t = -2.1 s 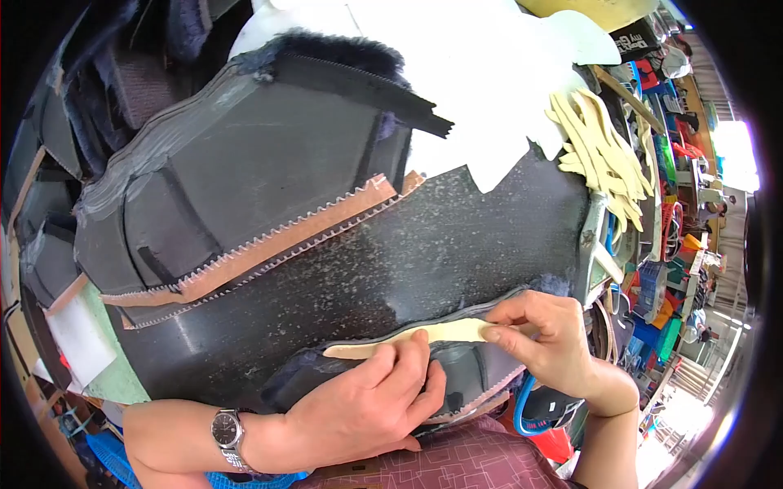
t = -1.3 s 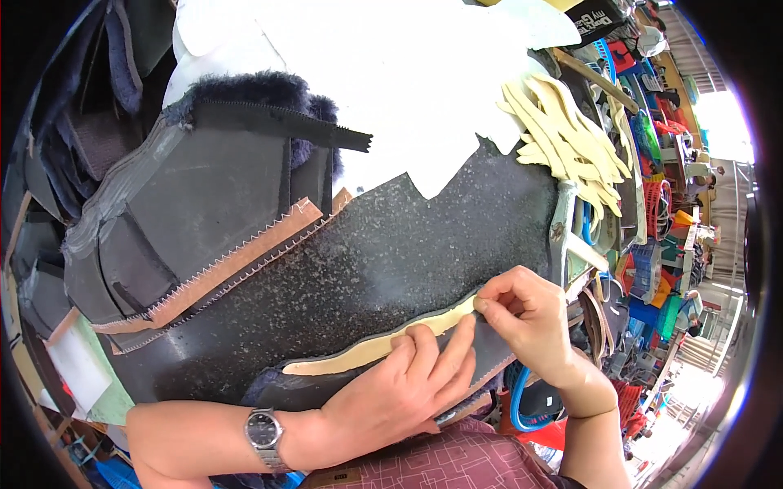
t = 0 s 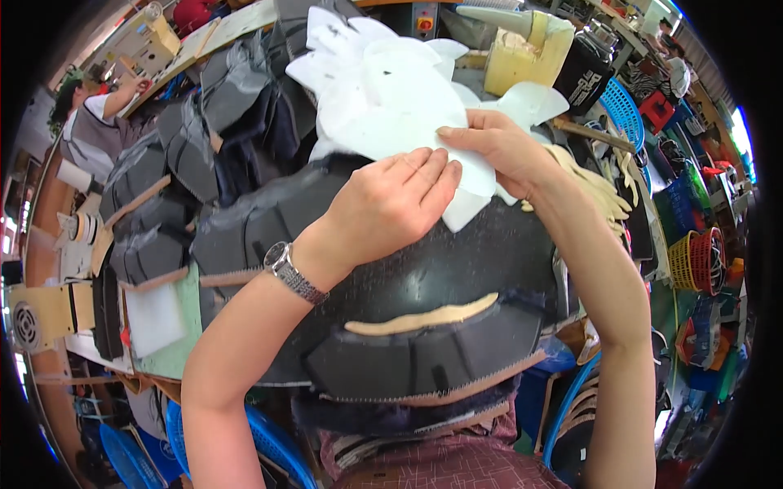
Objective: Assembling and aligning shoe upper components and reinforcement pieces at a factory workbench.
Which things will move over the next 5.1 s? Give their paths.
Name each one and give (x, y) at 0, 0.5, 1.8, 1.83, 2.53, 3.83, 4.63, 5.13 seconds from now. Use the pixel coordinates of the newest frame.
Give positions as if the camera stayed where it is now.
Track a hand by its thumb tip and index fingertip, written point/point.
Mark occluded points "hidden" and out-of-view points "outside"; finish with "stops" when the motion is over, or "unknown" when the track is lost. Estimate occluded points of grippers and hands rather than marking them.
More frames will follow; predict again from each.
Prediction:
yellow foam strip: (423, 320) (423, 320) (423, 320) (423, 320) (423, 320) (423, 320) (421, 351) (427, 357)
black fur-lined shoe upper: (426, 358) (426, 358) (420, 372) (418, 371) (363, 345) (421, 334) (400, 327) (408, 335)
white notched reinforcement piece: (422, 128) (490, 190) (445, 327) (445, 329) (435, 345) (420, 348) (456, 374) (468, 377)
left hand: (430, 188)/(454, 166) (458, 142)/(440, 153) (392, 366)/(435, 353) (389, 364)/(428, 348) (368, 357)/(406, 329) (434, 375)/(436, 361) (456, 434)/(442, 385) (459, 423)/(451, 369)
right hand: (436, 123)/(427, 133) (547, 208)/(554, 191) (486, 303)/(482, 298) (483, 304)/(480, 298) (461, 320)/(462, 312) (456, 366)/(451, 349) (444, 332)/(448, 291) (445, 318)/(434, 302)

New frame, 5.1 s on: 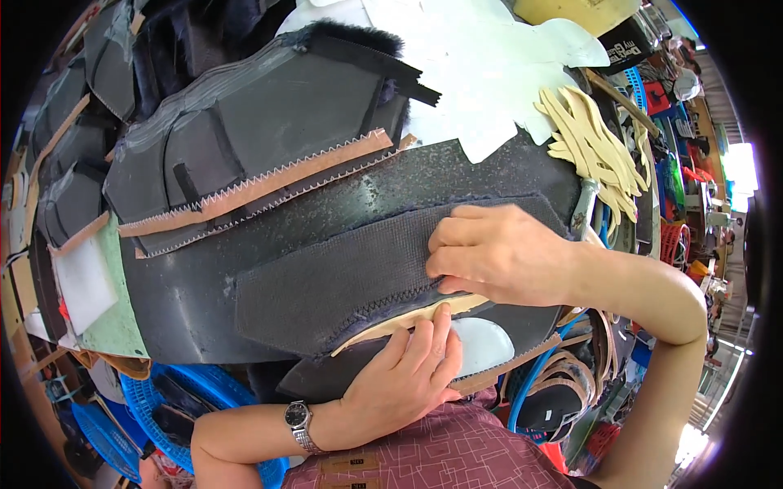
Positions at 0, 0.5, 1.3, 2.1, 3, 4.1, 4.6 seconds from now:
black fur-lined shoe upper: (391, 287) (407, 283) (415, 351) (390, 358) (383, 367) (442, 312) (414, 330)
left hand: (451, 397)/(448, 336) (433, 396)/(459, 338) (452, 384)/(449, 346) (304, 356)/(281, 319) (316, 383)/(334, 339) (461, 371)/(485, 319) (471, 361)/(492, 298)
right hand: (450, 276)/(441, 256) (551, 409)/(570, 386) (479, 361)/(464, 322) (467, 363)/(437, 344) (445, 364)/(430, 347) (532, 280)/(508, 270) (530, 309)/(519, 275)

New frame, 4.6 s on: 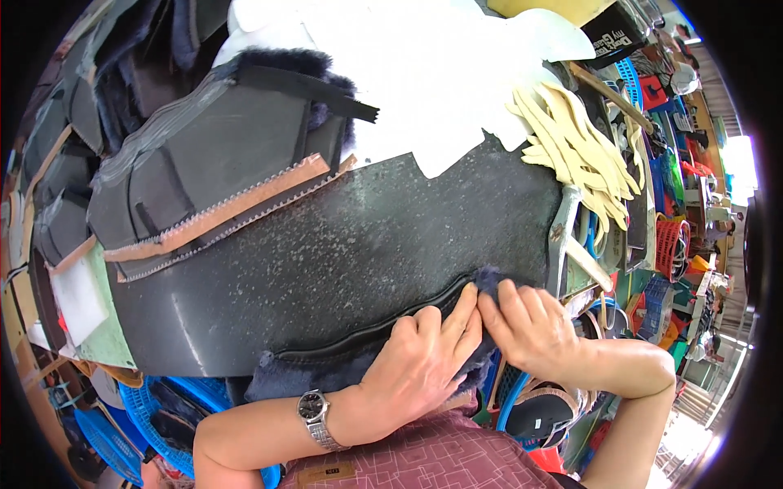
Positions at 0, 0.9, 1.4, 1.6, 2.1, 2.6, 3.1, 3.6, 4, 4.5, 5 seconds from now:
black fur-lined shoe upper: (379, 348) (349, 397) (390, 403) stops
black fur-lined shoe upper: (208, 165) (208, 165) (389, 337) (413, 291) (407, 289) (378, 329) (380, 344) (375, 343) (397, 340) (403, 331) (424, 331)
yellow foam strip: hidden hidden hidden hidden (693, 161) (413, 299) (357, 308) (359, 304) (371, 295) (380, 289) (380, 291)
left hand: (443, 378)/(463, 315) (195, 200)/(191, 167) (267, 412)/(254, 373) (426, 323)/(466, 245) (547, 199)/(546, 157) (320, 387)/(320, 343) (316, 376)/(308, 342) (310, 362)/(311, 346) (349, 399)/(351, 333) (368, 391)/(373, 325) (379, 390)/(404, 314)
right hand: (506, 325)/(492, 292) (415, 420)/(395, 399) (563, 145)/(571, 143) (558, 143)/(568, 143) (695, 154)/(685, 134) (436, 288)/(425, 279) (357, 299)/(358, 299) (357, 294)/(364, 299) (386, 300)/(396, 288) (426, 271)/(432, 262) (421, 272)/(428, 264)

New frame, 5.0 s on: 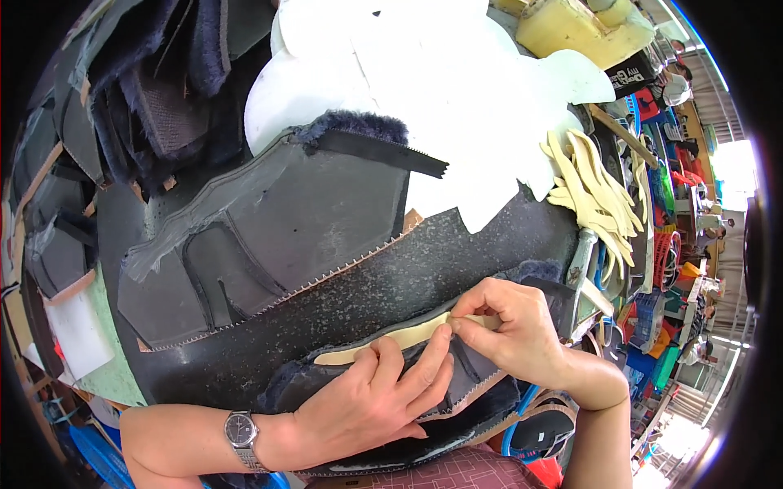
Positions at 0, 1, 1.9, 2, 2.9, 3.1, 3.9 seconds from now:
black fur-lined shoe upper: (455, 373) (410, 360) (399, 342) (390, 344) stops
yellow foam strip: (414, 336) (417, 333) (410, 319) stops
white notched reinforcement piece: hidden hidden (426, 67) (534, 74) (390, 429) (376, 435) (375, 423)
left hand: (413, 427)/(441, 361) (457, 394)/(478, 327) (424, 422)/(442, 379) (428, 462)/(445, 433) (301, 433)/(300, 405) (319, 441)/(300, 402) (322, 434)/(327, 414)
right hand: (457, 322)/(464, 315) (502, 284)/(508, 273) (494, 76)/(492, 47) (581, 120)/(565, 80) (447, 414)/(431, 400) (431, 421)/(412, 408) (439, 417)/(422, 404)

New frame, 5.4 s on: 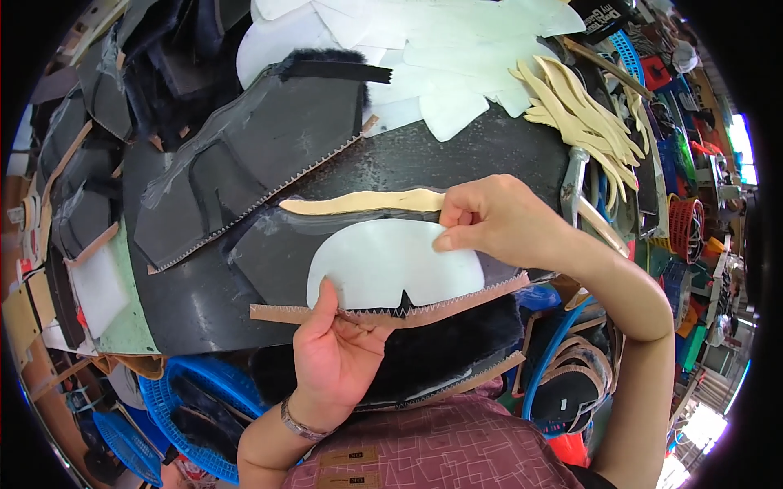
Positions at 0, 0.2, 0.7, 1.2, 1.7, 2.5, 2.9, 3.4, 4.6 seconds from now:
black fur-lined shoe upper: (379, 263) (381, 258) (377, 262) (381, 267) (361, 246) (392, 347) (381, 331) (359, 335) (426, 300)
yellow foam strip: (367, 200) (367, 200) (367, 200) (367, 200) (379, 271) hidden hidden hidden hidden
white notched reinforcement piece: (394, 263) (388, 259) (367, 263) (376, 281) (434, 310) hidden hidden hidden hidden
left hand: (317, 282)/(351, 252) (315, 279)/(352, 249) (403, 303)/(411, 276) (384, 341)/(398, 298) (440, 386)/(433, 314) (424, 360)/(421, 321) (307, 341)/(272, 303) (296, 320)/(311, 296) (453, 339)/(473, 273)
right hand: (442, 246)/(456, 232) (441, 256)/(462, 230) (434, 284)/(427, 254) (457, 314)/(430, 277) (427, 261)/(426, 200) (445, 321)/(420, 284) (431, 331)/(406, 308) (411, 330)/(390, 319) (515, 239)/(506, 220)

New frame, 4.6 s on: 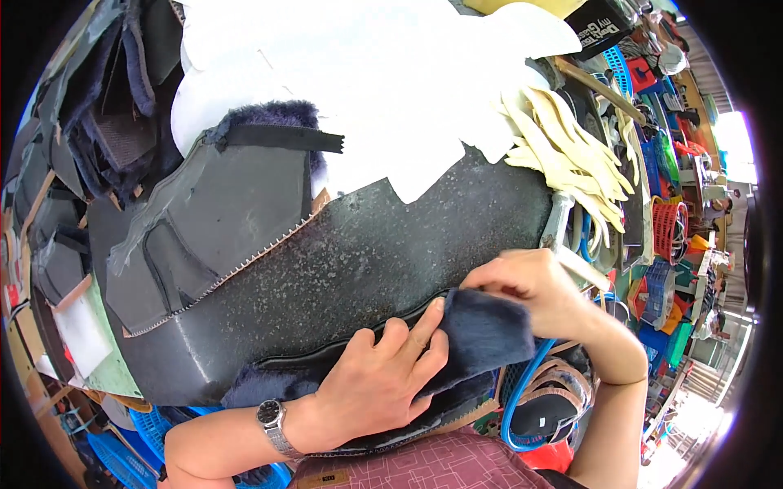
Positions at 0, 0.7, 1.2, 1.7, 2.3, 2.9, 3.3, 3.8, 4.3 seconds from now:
black fur-lined shoe upper: (391, 361) (375, 396) (337, 434) (376, 423) stops
black fur-lined shoe upper: (208, 220) (208, 220) (195, 217) (398, 372) (460, 359) (460, 359) (460, 359) (460, 359) (334, 371)
yellow foam strip: hidden hidden hidden hidden hidden (554, 127) (656, 161) (470, 320) (335, 355)
left hand: (421, 391)/(439, 333) (370, 439)/(365, 433) (149, 242)/(131, 211) (374, 326)/(374, 276) (527, 217)/(543, 178) (551, 214)/(553, 167) (560, 216)/(548, 168) (279, 359)/(267, 328) (297, 408)/(289, 373)
right hand: (483, 303)/(475, 281) (525, 318)/(514, 302) (436, 408)/(426, 396) (547, 135)/(552, 131) (543, 151)/(546, 141) (570, 137)/(564, 132) (659, 152)/(658, 143) (504, 314)/(493, 305) (347, 350)/(345, 344)

